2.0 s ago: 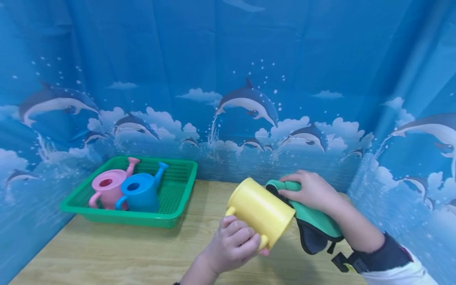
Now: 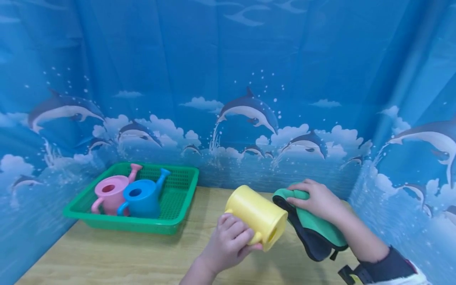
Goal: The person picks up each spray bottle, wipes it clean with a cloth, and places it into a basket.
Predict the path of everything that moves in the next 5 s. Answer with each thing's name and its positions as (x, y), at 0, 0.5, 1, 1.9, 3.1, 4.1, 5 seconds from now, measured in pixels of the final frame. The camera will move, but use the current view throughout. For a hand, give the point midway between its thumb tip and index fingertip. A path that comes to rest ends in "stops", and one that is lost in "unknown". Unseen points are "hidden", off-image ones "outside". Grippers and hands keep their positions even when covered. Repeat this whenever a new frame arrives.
yellow watering can: (256, 216) (237, 203) (227, 192) (199, 183) (162, 181) (169, 192) (170, 197)
green and black cloth: (313, 224) (316, 231) (316, 241) (317, 252) hidden (321, 257) (323, 257)
left hand: (256, 243) (236, 221) (214, 203) (176, 190) (143, 191) (151, 192) (150, 201)
right hand: (285, 196) (292, 200) (295, 205) (303, 218) unknown

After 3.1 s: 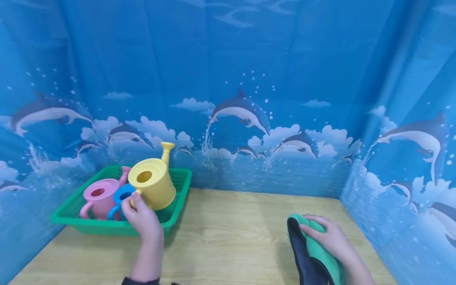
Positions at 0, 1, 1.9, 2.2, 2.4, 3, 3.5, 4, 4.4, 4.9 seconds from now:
yellow watering can: (153, 184) (161, 194) (161, 200) stops
green and black cloth: hidden (313, 256) (314, 256) (314, 256) (315, 256) (317, 255) (318, 251) (328, 245) (330, 248) (328, 250)
left hand: (133, 194) (142, 195) (141, 204) (140, 208) (138, 208) (140, 211) (145, 195) (187, 192) (213, 197) (217, 203)

